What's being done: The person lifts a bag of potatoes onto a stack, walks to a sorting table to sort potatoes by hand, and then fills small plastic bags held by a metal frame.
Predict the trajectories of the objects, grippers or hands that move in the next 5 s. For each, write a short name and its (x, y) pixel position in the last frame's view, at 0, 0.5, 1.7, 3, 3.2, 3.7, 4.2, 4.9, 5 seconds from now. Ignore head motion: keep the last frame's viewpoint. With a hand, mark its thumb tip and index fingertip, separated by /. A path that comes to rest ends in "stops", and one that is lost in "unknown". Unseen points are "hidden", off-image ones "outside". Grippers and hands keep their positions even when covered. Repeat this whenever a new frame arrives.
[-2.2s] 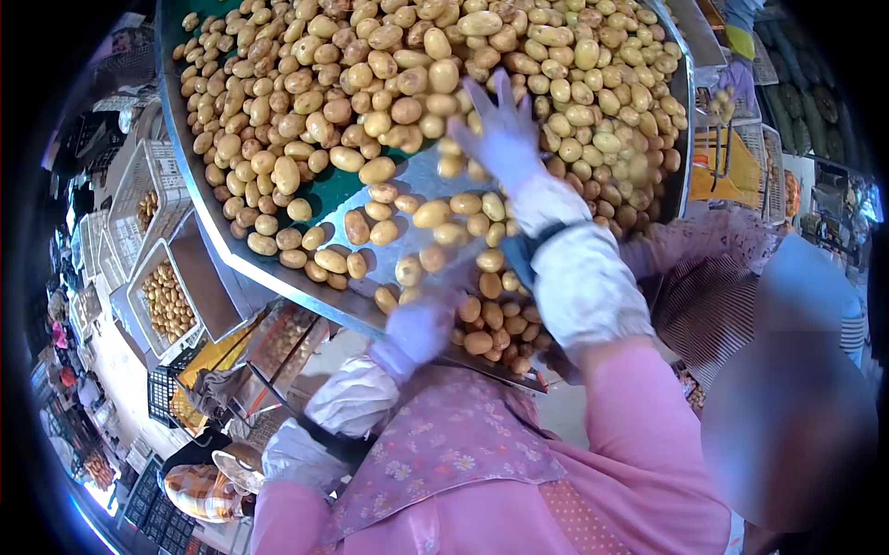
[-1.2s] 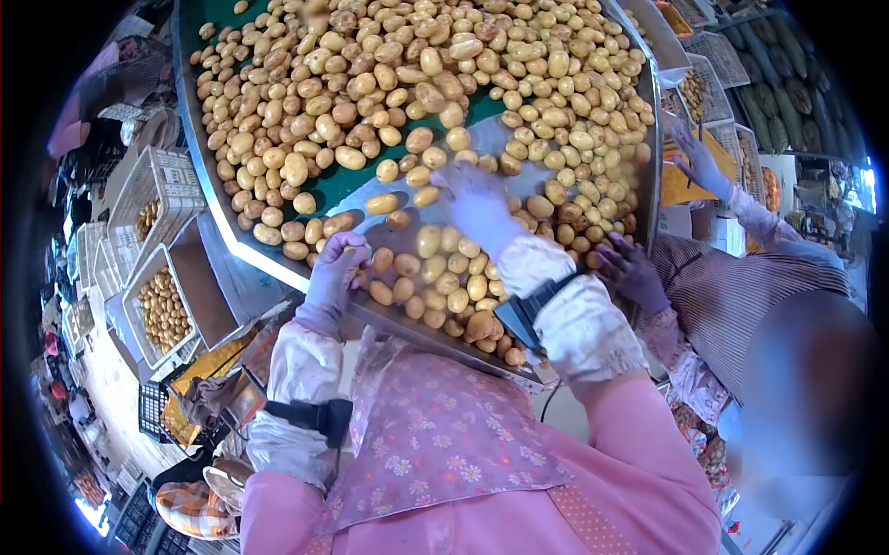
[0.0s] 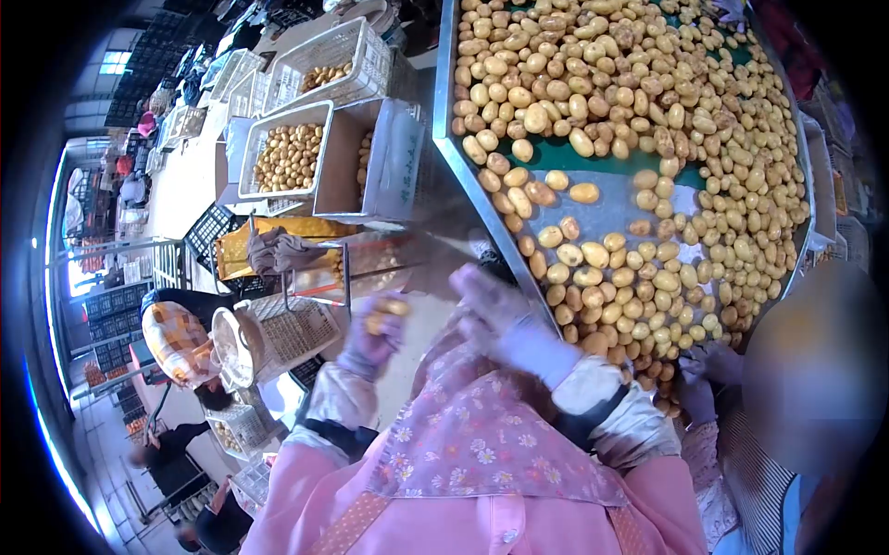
handful of small potatoes: hidden hidden hidden (532, 275) (531, 271) (456, 285) hidden hidden hidden
small yellow potato: hidden hidden hidden hidden hidden hidden hidden (639, 286) (607, 298)
left hand: (373, 291)/(391, 291) (414, 241)/(406, 221) (600, 286)/(623, 263) (539, 249)/(555, 243) (528, 252)/(550, 246) (445, 262)/(470, 259) (300, 273)/(311, 269) (588, 260)/(597, 244) (584, 273)/(597, 269)
right hand: (472, 322)/(466, 277) (598, 342)/(597, 318) (664, 307)/(672, 295) (578, 249)/(583, 232) (575, 243)/(570, 227) (463, 289)/(468, 252) (498, 305)/(495, 280) (631, 285)/(639, 271) (609, 303)/(625, 277)

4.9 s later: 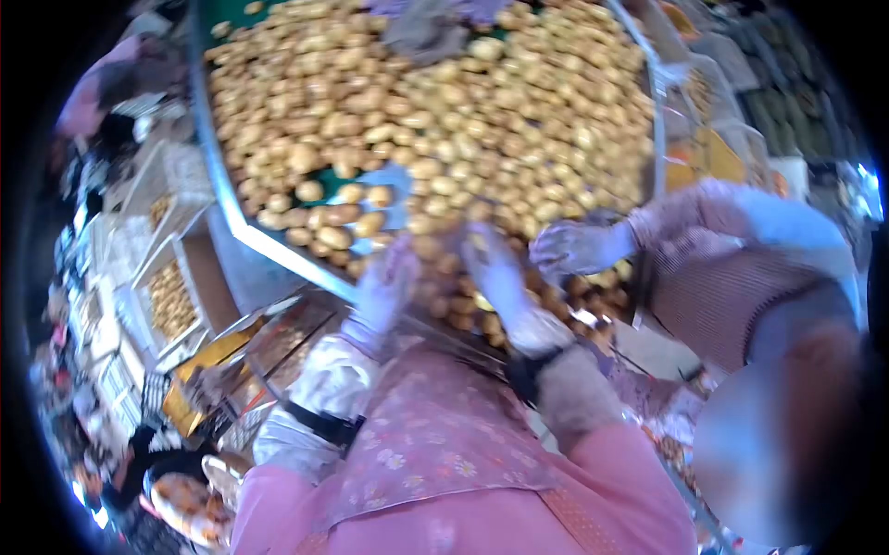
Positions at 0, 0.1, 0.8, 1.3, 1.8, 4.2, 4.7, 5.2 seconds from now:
plastic bag of potatoes on a metal frame: hidden hidden hidden hidden hidden (560, 351) (530, 399) (463, 479)
small yellow potato: (476, 243) (436, 281) hidden hidden hidden hidden hidden hidden
left hand: (403, 256)/(408, 234) (398, 274)/(417, 258) (253, 267)/(247, 249) (426, 178)/(428, 141) (388, 270)/(384, 269) (453, 391)/(449, 378) (487, 404)/(483, 404) (426, 474)/(424, 478)
right hand: (466, 248)/(468, 229) (441, 285)/(443, 251) (481, 258)/(475, 235) (494, 164)/(502, 135) (521, 272)/(521, 248) (610, 338)/(626, 326) (569, 399)/(568, 393) (495, 488)/(494, 485)

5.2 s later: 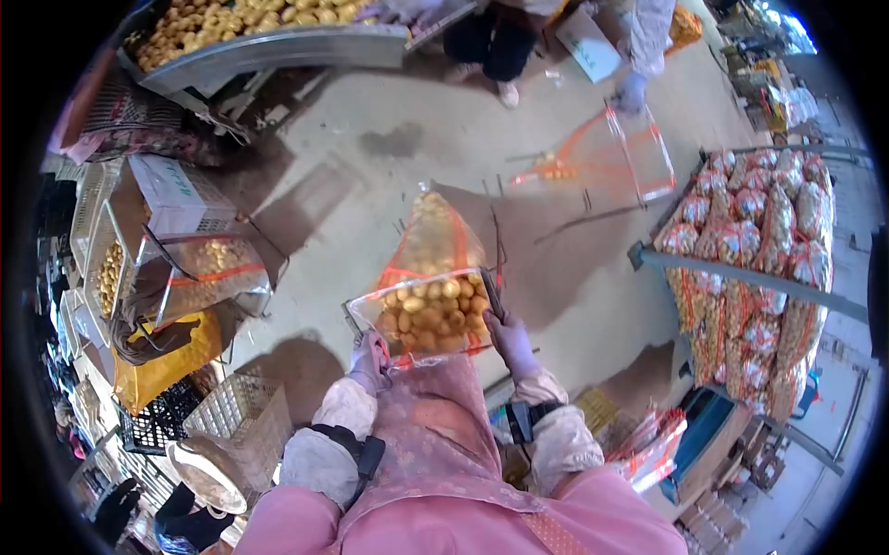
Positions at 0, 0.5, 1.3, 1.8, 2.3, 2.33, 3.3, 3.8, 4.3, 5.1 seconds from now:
plastic bag of potatoes on a metal frame: (428, 308) (433, 289) (478, 266) (467, 263) (467, 262) (466, 262) (477, 262) (476, 264) (475, 263) (469, 270)
left hand: (375, 327)/(374, 335) (371, 313)/(379, 321) (412, 283)/(408, 296) (415, 276)/(412, 289) (415, 284)/(412, 293) (414, 285)/(411, 293) (415, 283)/(413, 293) (418, 284)/(416, 295) (419, 285)/(419, 289) (410, 297)/(393, 294)
right hand: (484, 305)/(485, 307) (490, 269)/(495, 269) (551, 243)/(547, 233) (508, 257)/(503, 247) (446, 279)/(436, 270) (440, 278)/(431, 268) (467, 293)/(464, 283) (503, 239)/(506, 221) (482, 210)/(490, 209) (443, 314)/(443, 286)

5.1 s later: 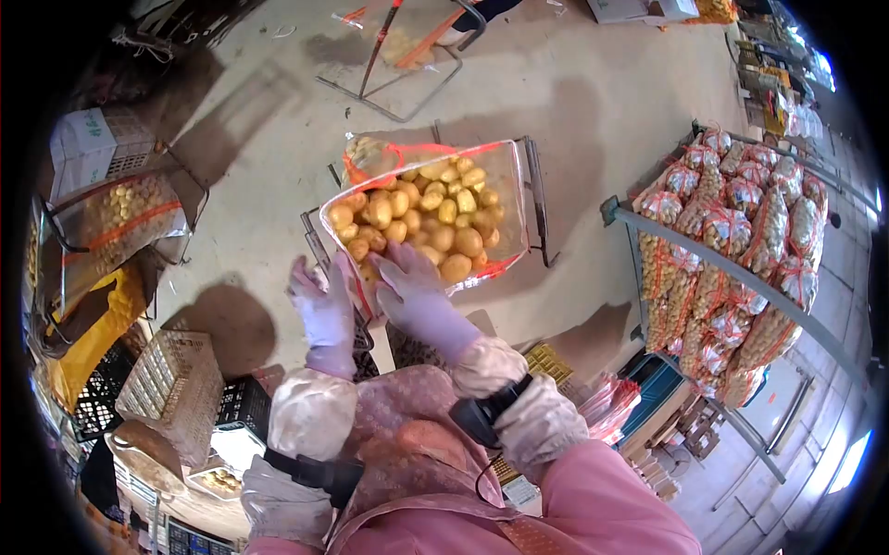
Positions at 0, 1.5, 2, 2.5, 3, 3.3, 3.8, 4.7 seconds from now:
plastic bag of potatoes on a metal frame: (422, 222) (442, 208) (419, 189) (424, 215) (416, 222) (411, 219) (418, 213) (428, 205)
left hand: (335, 258)/(312, 252) (337, 188)/(302, 186) (220, 148)/(160, 194) (335, 185)/(306, 181) (339, 182)/(308, 181) (332, 181)/(305, 180) (331, 188)/(303, 188) (458, 306)/(465, 282)
right hand: (381, 284)/(383, 243) (404, 177)/(405, 161) unknown

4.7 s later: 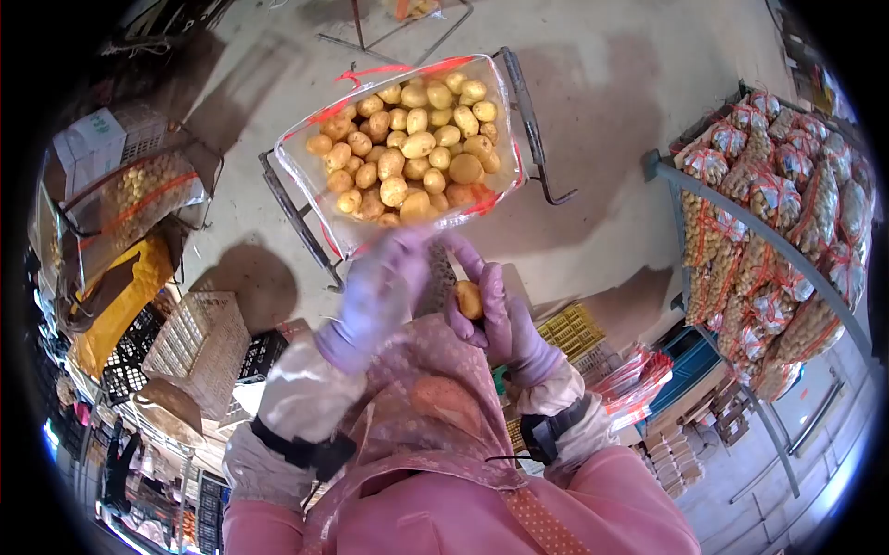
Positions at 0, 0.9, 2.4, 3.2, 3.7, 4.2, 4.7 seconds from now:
plastic bag of potatoes on a metal frame: (404, 150) (404, 150) (404, 150) (404, 150) (419, 136) (429, 142) (421, 135)
brownish oval potato: (468, 298) (413, 356) (323, 352) hidden hidden hidden hidden
left hand: (402, 255)/(418, 227) (399, 342)/(413, 337) (321, 355)/(318, 348) (304, 271)/(300, 253) (306, 199)/(315, 193) (310, 211)/(305, 198) (316, 219)/(303, 207)
right hand: (497, 262)/(443, 243) (399, 316)/(368, 360) (325, 258)/(330, 239) (440, 160)/(447, 125) (335, 216)/(345, 213) (345, 223)/(335, 226) (336, 221)/(344, 216)

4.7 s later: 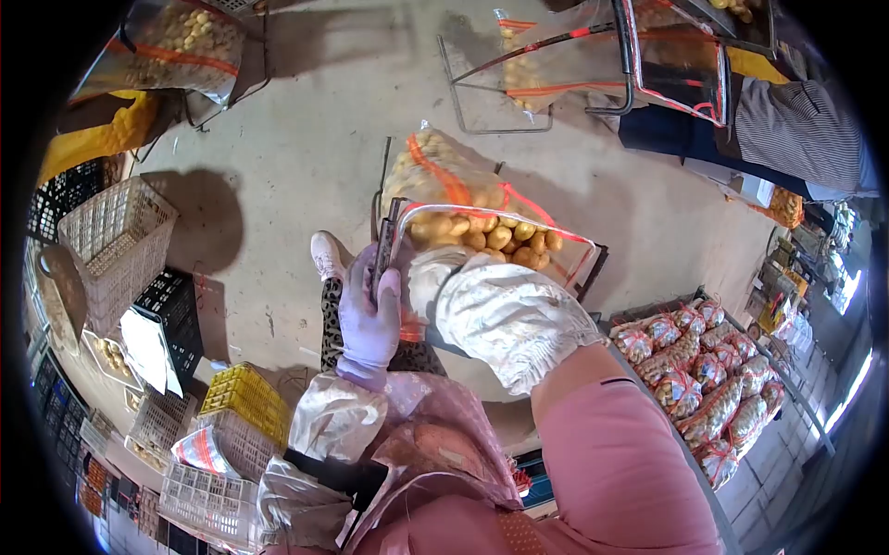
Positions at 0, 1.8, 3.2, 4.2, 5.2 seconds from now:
plastic bag of potatoes on a metal frame: (479, 236) (507, 243) (483, 256) (452, 257) (492, 244)
left hand: (387, 274)/(375, 247) (404, 263)/(386, 245) (399, 260)/(387, 235) (391, 264)/(392, 242) (405, 259)/(388, 243)
right hand: (365, 259)/(369, 256) (430, 282)/(437, 274) (492, 253)/(502, 248) (411, 181)/(412, 184) (622, 303)/(597, 274)

